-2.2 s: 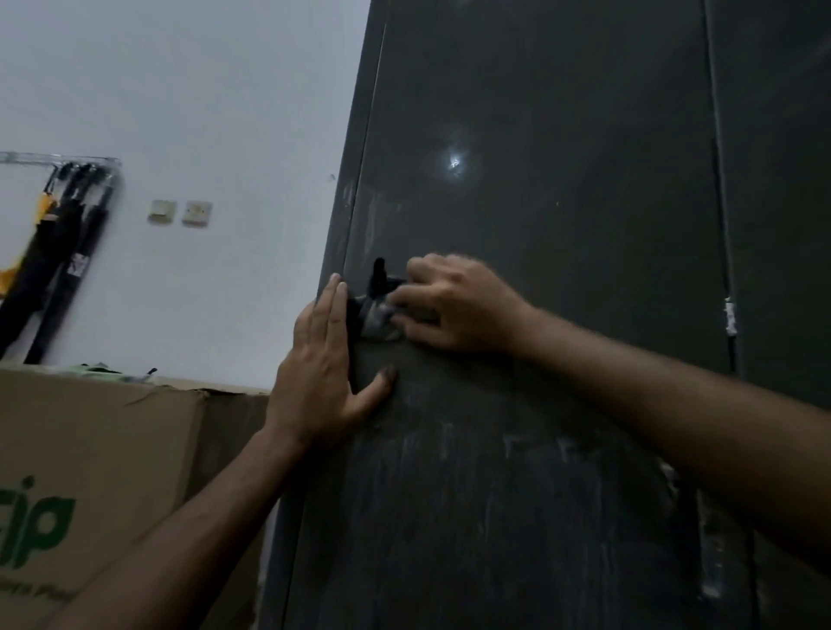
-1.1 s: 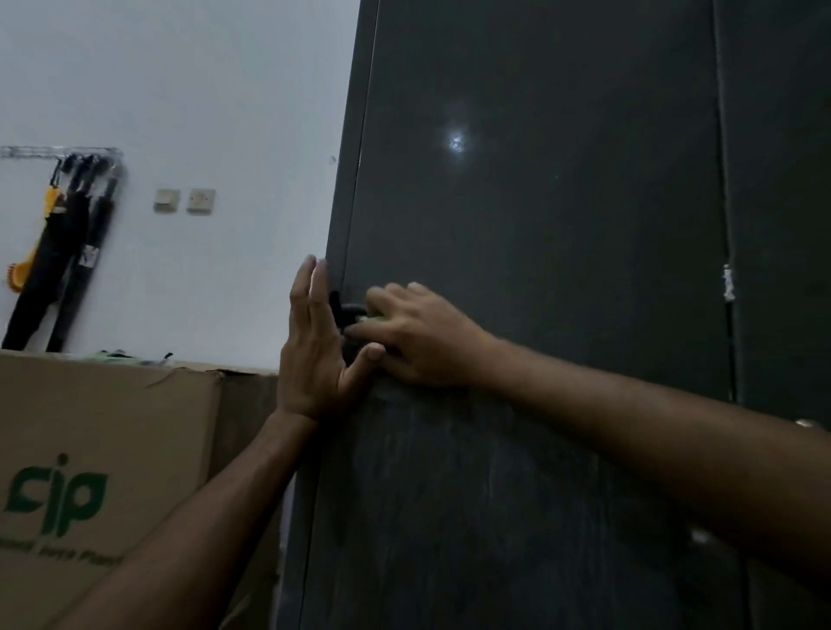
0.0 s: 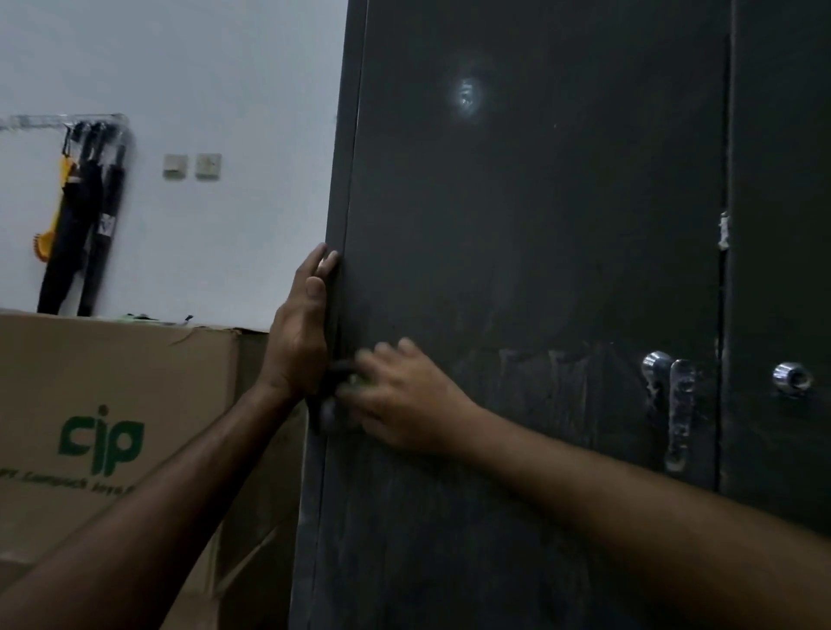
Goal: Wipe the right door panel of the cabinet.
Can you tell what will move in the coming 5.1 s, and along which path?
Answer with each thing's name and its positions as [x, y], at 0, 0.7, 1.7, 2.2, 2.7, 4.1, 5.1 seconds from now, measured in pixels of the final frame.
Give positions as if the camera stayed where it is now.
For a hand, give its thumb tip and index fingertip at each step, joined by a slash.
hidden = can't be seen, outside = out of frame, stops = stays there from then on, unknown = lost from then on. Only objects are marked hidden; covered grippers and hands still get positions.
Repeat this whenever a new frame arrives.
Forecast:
gray cleaning cloth with black and green trim: [338, 394] [480, 254] [529, 374] [584, 490] [707, 394] [648, 505] [672, 410]
left hand: [316, 271]/[332, 240] [381, 336]/[351, 277] [408, 358]/[405, 306] [416, 366]/[403, 307] [424, 366]/[405, 306] [451, 372]/[406, 306] [480, 408]/[459, 332]
right hand: [355, 408]/[347, 389] [489, 284]/[490, 264] [569, 400]/[553, 377] [627, 530]/[606, 487] [696, 399]/[696, 374] [682, 546]/[675, 500] [683, 403]/[678, 405]

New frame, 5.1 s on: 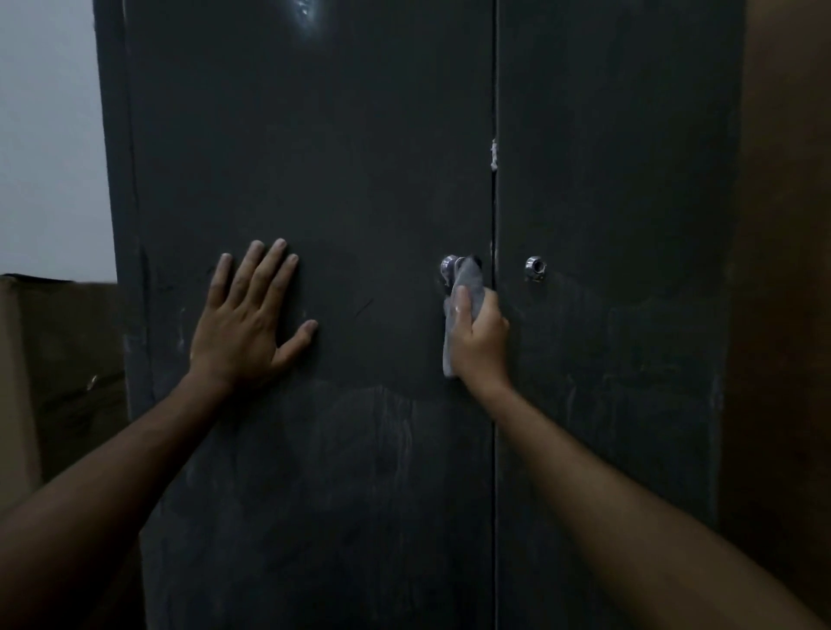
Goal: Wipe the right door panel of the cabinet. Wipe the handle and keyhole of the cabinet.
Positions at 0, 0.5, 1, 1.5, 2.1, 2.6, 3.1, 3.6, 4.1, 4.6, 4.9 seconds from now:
gray cleaning cloth with black and green trim: [460, 299] [466, 273] [433, 306] [409, 327] [409, 288] [404, 298] [483, 324] [470, 344] [505, 362] [422, 332] [433, 333]
left hand: [310, 319]/[283, 251] [308, 317]/[281, 251] [308, 317]/[282, 251] [306, 317]/[281, 252] [305, 318]/[280, 253] [306, 318]/[281, 254] [304, 318]/[281, 255] [307, 320]/[281, 257] [322, 316]/[298, 275] [417, 291]/[413, 312] [436, 273]/[429, 270]
right hand: [464, 291]/[466, 295] [472, 253]/[467, 262] [448, 313]/[453, 298] [407, 307]/[416, 283] [399, 325]/[435, 276] [411, 315]/[413, 273] [498, 301]/[512, 285] [469, 315]/[470, 281] [495, 324]/[505, 289] [457, 294]/[451, 286] [477, 266]/[479, 260]

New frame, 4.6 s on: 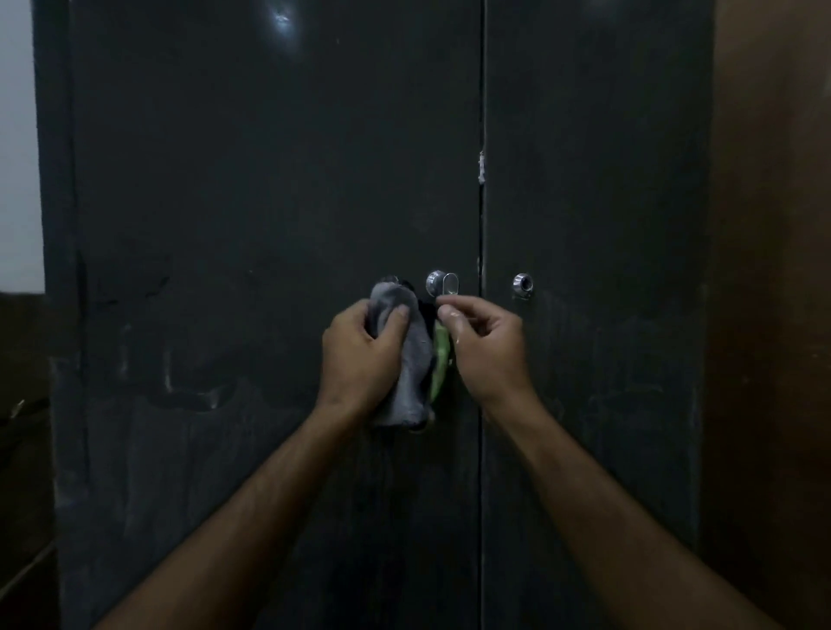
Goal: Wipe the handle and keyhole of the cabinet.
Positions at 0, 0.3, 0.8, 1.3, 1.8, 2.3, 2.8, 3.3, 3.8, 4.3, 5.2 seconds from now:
gray cleaning cloth with black and green trim: [408, 353] [418, 354] [423, 347] [420, 345] [428, 356] [429, 398] [538, 341] [549, 314] [546, 294] [549, 310] [474, 284]
left hand: [403, 308]/[398, 331] [423, 289]/[415, 286] [425, 279]/[424, 281] [428, 274]/[414, 288] [430, 296]/[419, 310] [410, 341]/[418, 347] [433, 322]/[433, 301] [428, 342]/[421, 288] stops
right hand: [445, 312]/[439, 303] [466, 283]/[467, 276] [458, 290]/[452, 294] [453, 297]/[447, 300] [453, 295]/[446, 298] [420, 371]/[430, 360] [548, 314]/[571, 295] [533, 316]/[547, 295] [523, 307]/[528, 282] [537, 325]/[534, 306] [480, 311]/[482, 284]

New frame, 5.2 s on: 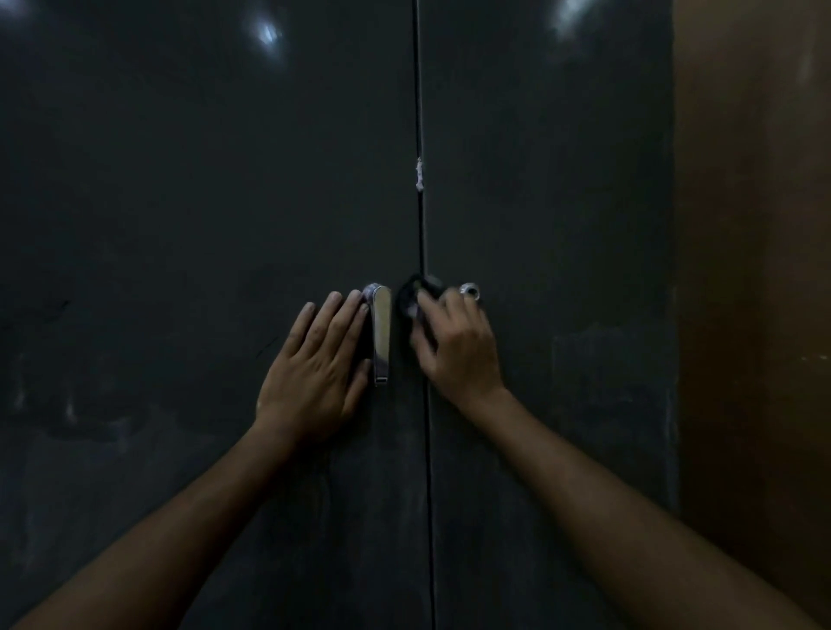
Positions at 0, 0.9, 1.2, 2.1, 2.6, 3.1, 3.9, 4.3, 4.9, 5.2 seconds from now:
gray cleaning cloth with black and green trim: [415, 296] [509, 297] [551, 351] [630, 320] [634, 290] [651, 293] [651, 314] [653, 362] [620, 408] [629, 390]
left hand: [363, 358]/[355, 300] [383, 378]/[354, 303] [388, 376]/[354, 298] [426, 340]/[403, 333] [432, 345]/[402, 344] [436, 345]/[405, 346] stops
right hand: [421, 324]/[425, 296] [506, 302]/[513, 294] [548, 354]/[554, 345] [634, 311]/[641, 302] [636, 281]/[648, 270] [658, 284]/[668, 276] [663, 311]/[659, 314] [672, 357]/[668, 365] [615, 419]/[631, 402] [627, 393]/[640, 379]

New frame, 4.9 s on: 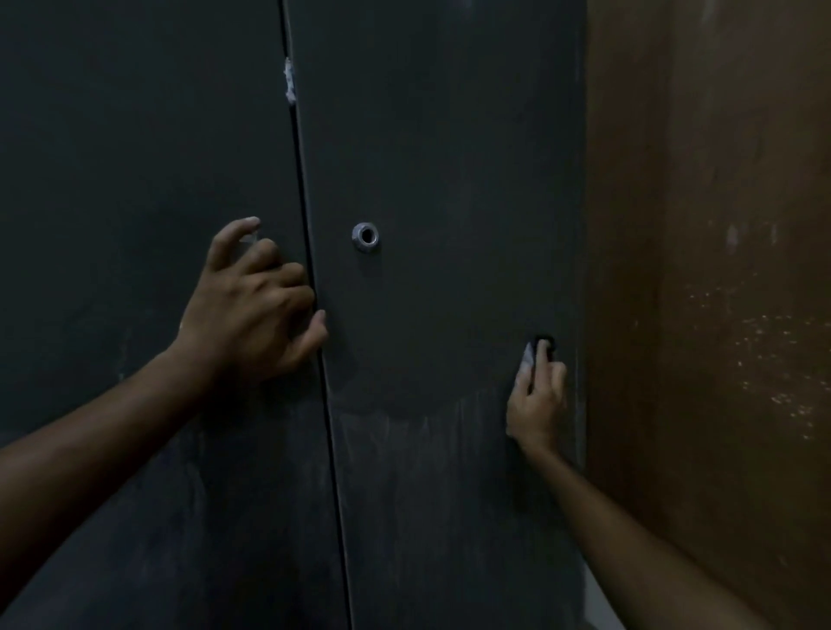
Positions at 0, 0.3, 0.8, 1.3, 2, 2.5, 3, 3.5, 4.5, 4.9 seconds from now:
gray cleaning cloth with black and green trim: [534, 355] [543, 336] [483, 336] [395, 414] [356, 321] [351, 382] [305, 427] [244, 472] [126, 268] [104, 224]
left hand: [324, 300]/[287, 311] [325, 299]/[288, 307] [322, 299]/[287, 307] [321, 299]/[288, 305] [306, 294]/[288, 298] [310, 299]/[289, 300] [289, 313]/[281, 289] [246, 308]/[271, 253] outside/[21, 235] outside/[5, 236]
right hand: [529, 365]/[544, 347] [540, 339]/[553, 324] [477, 359]/[486, 326] [384, 433]/[381, 398] [340, 347]/[340, 312] [335, 410]/[329, 377] [300, 452]/[287, 419] [242, 498]/[217, 469] [122, 310]/[117, 255] [102, 267]/[94, 216]

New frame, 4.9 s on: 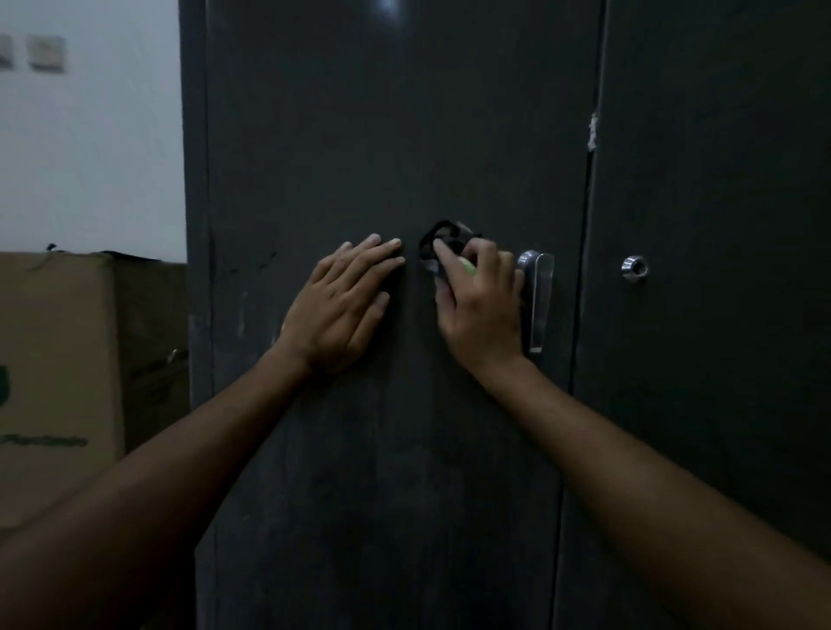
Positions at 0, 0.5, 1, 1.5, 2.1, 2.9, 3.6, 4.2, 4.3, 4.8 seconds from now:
gray cleaning cloth with black and green trim: [448, 248] [408, 236] [307, 269] [216, 296] [210, 265] [274, 322] [238, 388] [212, 447] [224, 433] [271, 454]
left hand: [387, 292]/[399, 253] [254, 294]/[261, 249] [221, 294]/[240, 243] [118, 246]/[161, 212] [114, 243]/[202, 239] [156, 357]/[191, 314] [177, 400]/[207, 351] [185, 405]/[205, 348] [186, 405]/[206, 349] [222, 394]/[245, 350]
right hand: [441, 278]/[443, 242] [396, 263]/[406, 230] [296, 300]/[300, 264] [215, 331]/[208, 293] [218, 297]/[208, 261] [266, 348]/[264, 311] [233, 415]/[226, 377] [217, 485]/[201, 452] [208, 473]/[201, 437] [276, 475]/[255, 451]

